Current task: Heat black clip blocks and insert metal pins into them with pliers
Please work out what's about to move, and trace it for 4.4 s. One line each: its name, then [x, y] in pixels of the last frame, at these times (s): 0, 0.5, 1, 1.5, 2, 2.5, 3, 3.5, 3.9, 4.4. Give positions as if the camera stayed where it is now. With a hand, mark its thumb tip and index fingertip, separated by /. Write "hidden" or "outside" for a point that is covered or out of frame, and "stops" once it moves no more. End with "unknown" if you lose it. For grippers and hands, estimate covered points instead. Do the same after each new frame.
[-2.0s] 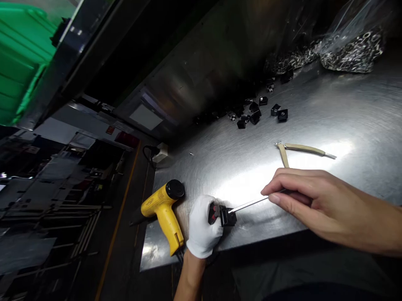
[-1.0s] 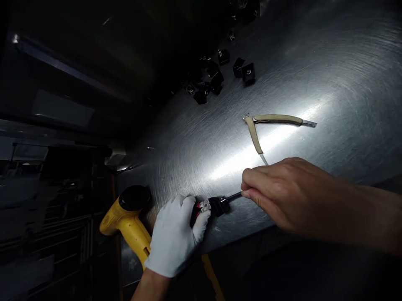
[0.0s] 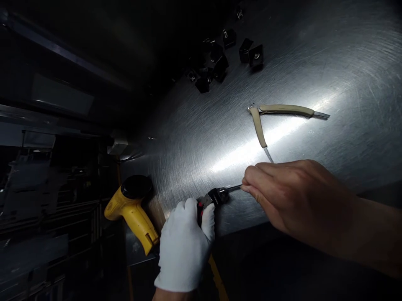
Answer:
red and black cutting pliers: [202, 205] [205, 204] [205, 202] [206, 203] [206, 201] [208, 201] [200, 199] [180, 214] [169, 218] [159, 204]
metal hex key: [237, 188] [240, 190] [242, 189] [240, 192] [238, 188] [237, 186] [237, 187] [209, 207] [196, 205] [197, 189]
black clip block: [219, 196] [220, 194] [220, 190] [227, 200] [228, 201] [229, 203] [219, 196] [198, 208] [183, 208] [166, 192]
small metal pin: hidden hidden hidden hidden hidden hidden [207, 226] [122, 299] [102, 286] [89, 275]
left hand: [209, 206]/[199, 220] [213, 205]/[203, 224] [214, 207]/[204, 221] [213, 208]/[200, 210] [213, 205]/[197, 206] [214, 207]/[201, 203] [206, 203]/[197, 202] [184, 219]/[190, 215] [173, 223]/[185, 222] unknown
right hand: [254, 187]/[251, 194] [257, 192]/[262, 201] [259, 191]/[264, 199] [251, 189]/[263, 189] [247, 185]/[260, 178] [244, 185]/[246, 171] [250, 187]/[253, 183] [216, 212]/[236, 204] [195, 217]/[225, 208] [199, 196]/[220, 194]

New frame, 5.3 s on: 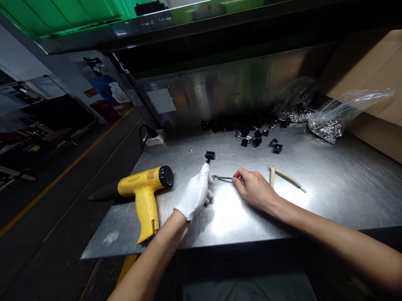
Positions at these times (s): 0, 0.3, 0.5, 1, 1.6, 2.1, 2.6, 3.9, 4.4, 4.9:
red and black cutting pliers: [207, 166] [211, 161] [215, 159] [220, 153] [211, 152] [190, 164] [176, 194] hidden hidden [221, 207]
metal hex key: [229, 179] [230, 176] [235, 172] [236, 168] [226, 162] [204, 153] [184, 145] [246, 181] stops
black clip block: [210, 156] [214, 151] [218, 149] [224, 143] [213, 142] [188, 154] [171, 183] outside hidden hidden
black clip block: [278, 148] [278, 148] [278, 148] [278, 148] [278, 148] [278, 148] [278, 148] [278, 148] [278, 148] [264, 161]
small metal pin: [215, 176] [215, 176] [222, 167] [229, 161] [218, 161] [188, 155] [165, 150] hidden hidden hidden
left hand: [210, 162]/[213, 183] [214, 159]/[215, 178] [217, 157]/[218, 175] [223, 150]/[223, 169] [212, 147]/[219, 168] [187, 165]/[204, 180] [170, 193]/[192, 201] unknown
right hand: [235, 178]/[234, 181] [236, 175]/[236, 177] [241, 173]/[241, 175] [240, 168]/[243, 169] [230, 161]/[236, 159] unknown

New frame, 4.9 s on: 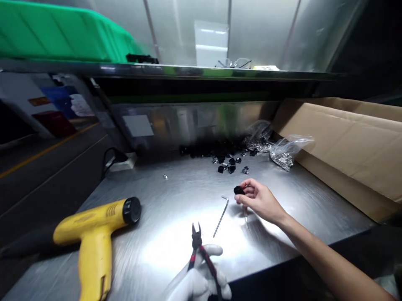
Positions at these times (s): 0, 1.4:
red and black cutting pliers: [198, 247] [213, 264]
black clip block: [239, 191] [221, 239]
left hand: [210, 270]/[219, 252] [213, 286]/[238, 290]
right hand: [235, 195]/[237, 188] [222, 253]/[213, 234]

